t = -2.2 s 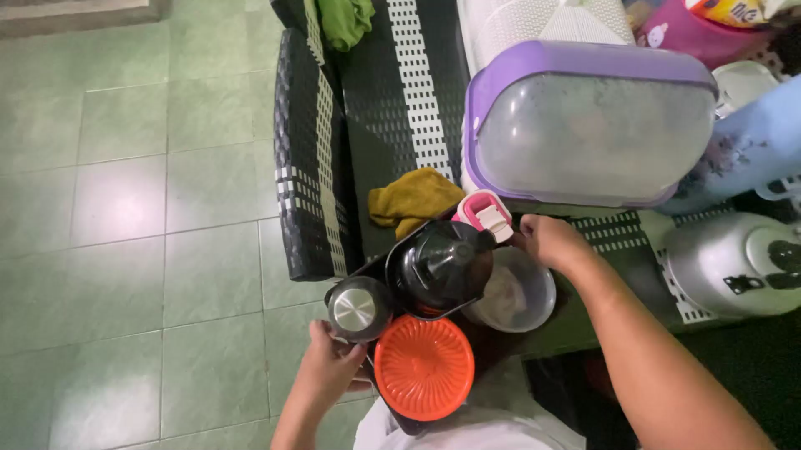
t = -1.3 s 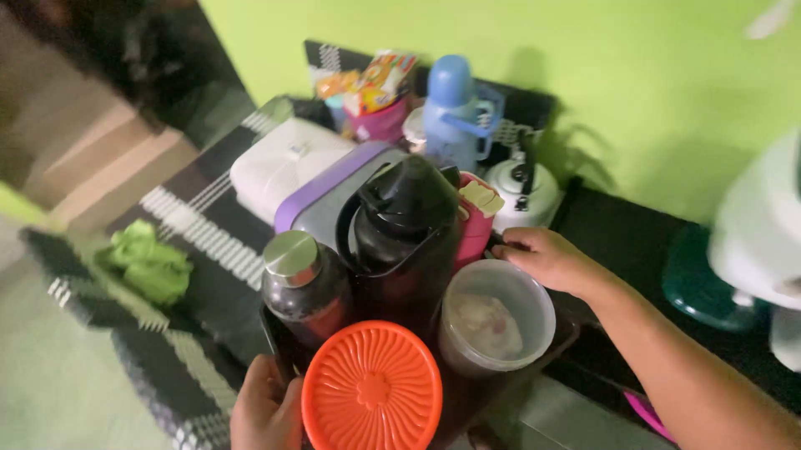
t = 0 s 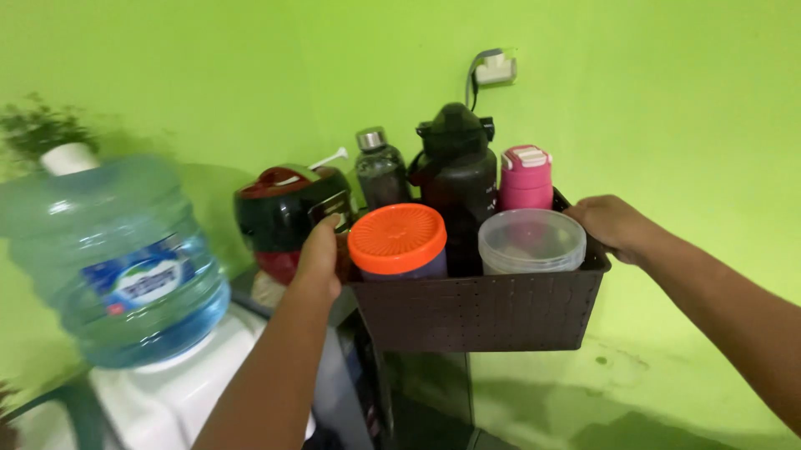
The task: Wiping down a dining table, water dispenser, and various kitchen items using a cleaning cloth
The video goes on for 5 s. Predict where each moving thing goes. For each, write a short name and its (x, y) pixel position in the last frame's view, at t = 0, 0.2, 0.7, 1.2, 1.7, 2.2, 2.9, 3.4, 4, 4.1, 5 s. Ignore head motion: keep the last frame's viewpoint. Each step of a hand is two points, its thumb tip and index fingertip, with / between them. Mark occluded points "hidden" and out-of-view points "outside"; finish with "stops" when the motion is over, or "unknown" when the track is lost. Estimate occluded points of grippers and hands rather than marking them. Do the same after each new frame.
dark brown basket of bottles and containers: (469, 269) (479, 250) (459, 226) (437, 221) (402, 216) (401, 216) hidden hidden hidden hidden hidden
left hand: (346, 217)/(357, 231) (374, 199)/(382, 215) (391, 173)/(386, 196) (382, 178)/(373, 172) (393, 251)/(390, 245) (407, 287)/(400, 281) (339, 289)/(339, 277) unknown
right hand: (565, 216)/(569, 231) (569, 215)/(569, 228) (512, 206)/(514, 216) (468, 213)/(469, 222) (416, 210)/(425, 203) (406, 225)/(410, 218) (301, 209)/(298, 200) unknown

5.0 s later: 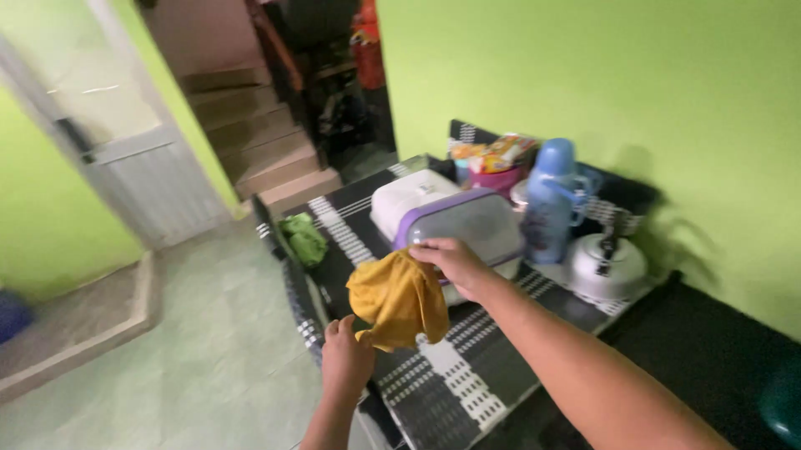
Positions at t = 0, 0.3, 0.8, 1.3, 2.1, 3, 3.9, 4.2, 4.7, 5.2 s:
yellow cleaning cloth: (398, 300) (553, 268) hidden hidden hidden hidden hidden hidden hidden outside
left hand: (366, 333)/(351, 318) (522, 313)/(538, 287) outside unknown
right hand: (407, 250)/(405, 252) (631, 216)/(600, 193) unknown

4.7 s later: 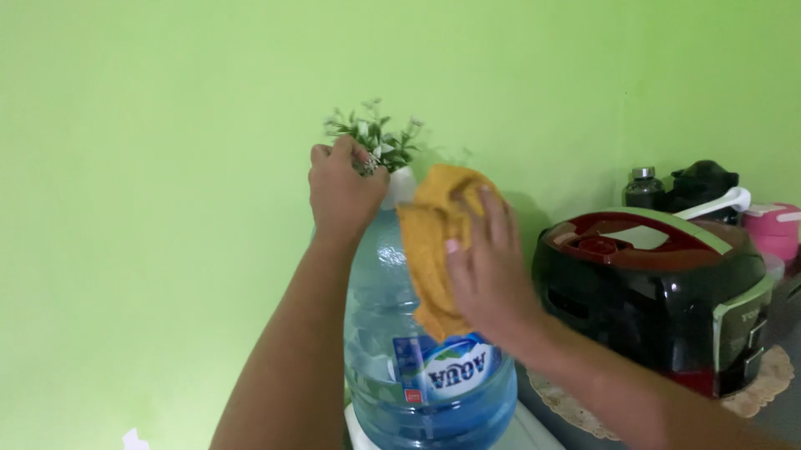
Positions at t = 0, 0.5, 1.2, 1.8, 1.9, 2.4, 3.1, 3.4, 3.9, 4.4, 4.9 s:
yellow cleaning cloth: (441, 247) (400, 295) (448, 307) outside outside (357, 395) outside outside (503, 430) (490, 418) (493, 426)
green plant in white pot: (380, 153) (369, 163) (375, 161) (350, 173) (350, 173) hidden hidden hidden hidden hidden hidden
left hand: (378, 175)/(361, 166) (343, 187)/(349, 176) (354, 180)/(346, 142) (315, 443)/(316, 419) outside outside outside outside outside outside outside
right hand: (456, 243)/(466, 204) (400, 329)/(391, 293) (441, 287)/(471, 234) outside/(430, 435) outside (361, 420)/(359, 393) outside/(367, 449) (481, 429)/(477, 411) (441, 368)/(429, 355) (426, 359)/(424, 354) (453, 432)/(452, 423)

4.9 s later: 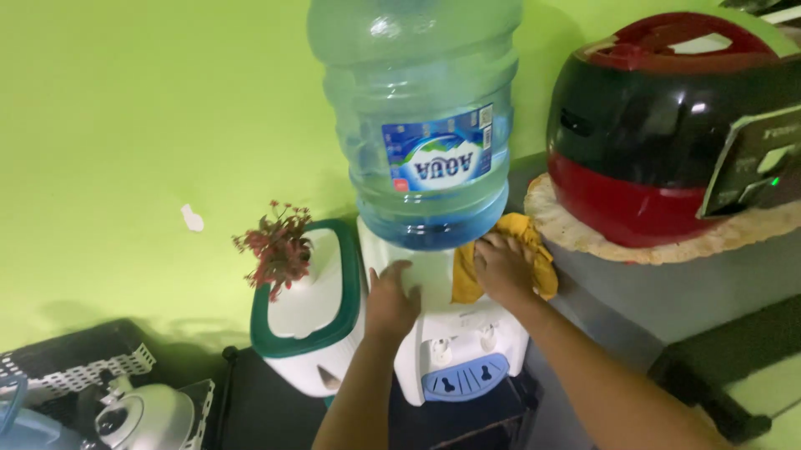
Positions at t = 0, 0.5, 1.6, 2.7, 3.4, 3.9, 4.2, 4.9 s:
yellow cleaning cloth: (511, 257) (433, 263) (453, 356) (491, 360) (492, 359) (376, 434) (370, 302) (399, 280)
red plant in white pot: (279, 250) (279, 250) (279, 250) (279, 250) (279, 250) (279, 250) (279, 250) (333, 217)
left hand: (415, 290)/(408, 266) (371, 334)/(383, 308) (395, 302)/(400, 278) (391, 303)/(397, 280) (393, 304)/(394, 279) (375, 313)/(388, 285) (292, 287)/(275, 259) (329, 228)/(324, 230)
right hand: (473, 256)/(475, 251) (384, 275)/(375, 262) (438, 353)/(458, 333) (477, 349)/(482, 347) (487, 381)/(487, 361) (369, 419)/(363, 415) (366, 265)/(377, 252) (368, 247)/(377, 237)

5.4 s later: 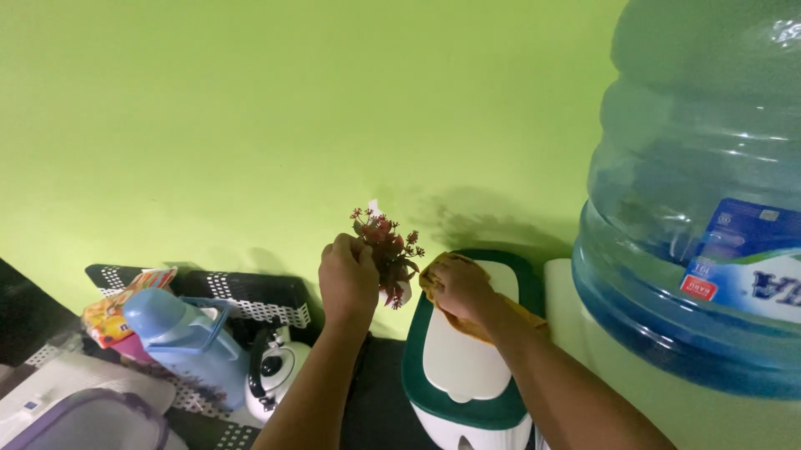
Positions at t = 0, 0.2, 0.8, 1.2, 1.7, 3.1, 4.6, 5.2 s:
yellow cleaning cloth: (469, 312) (441, 313) (441, 345) (456, 334) (499, 329) outside (397, 385) (361, 338)
red plant in white pot: (387, 256) (345, 252) (332, 264) (334, 271) (442, 239) (446, 242) (446, 242) hidden
left hand: (364, 251)/(360, 255) (321, 244)/(315, 247) (307, 246)/(298, 248) (311, 256)/(304, 258) (424, 240)/(416, 241) (389, 281)/(365, 274) (322, 399)/(325, 383) (311, 407)/(310, 386)
right hand: (437, 287)/(433, 272) (416, 312)/(408, 294) (478, 317)/(465, 285) (436, 363)/(433, 339) (509, 291)/(503, 262) (432, 393)/(433, 378) (386, 374)/(413, 365) (354, 329)/(356, 315)

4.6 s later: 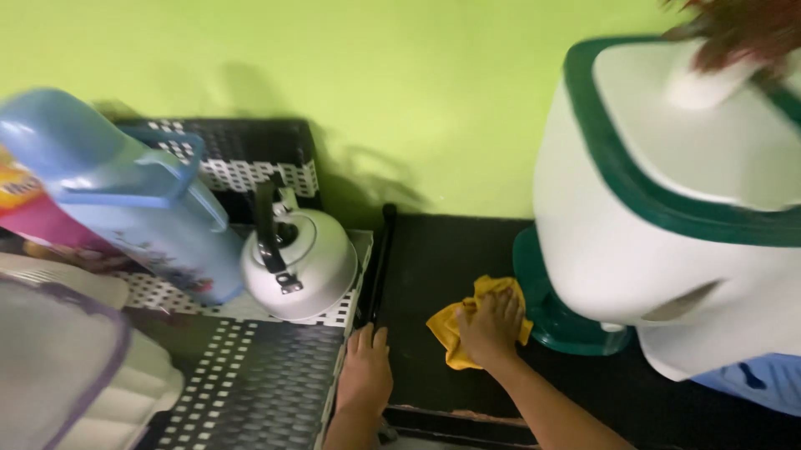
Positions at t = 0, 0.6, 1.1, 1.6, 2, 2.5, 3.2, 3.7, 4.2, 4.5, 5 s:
yellow cleaning cloth: (473, 323) (413, 268) (390, 394) (360, 440) outside outside outside outside outside outside outside
dish container with purple and clear lid: (69, 369) (69, 369) (69, 369) (69, 369) (149, 362) (175, 445) outside outside outside outside outside
left hand: (383, 348)/(383, 328) (362, 358)/(359, 332) (360, 340)/(353, 317) outside outside outside outside outside outside outside outside
right hand: (459, 310)/(490, 297) (403, 256)/(402, 238) (367, 388)/(351, 354) (372, 414)/(354, 390) outside/(268, 415) outside outside/(100, 440) outside outside outside outside

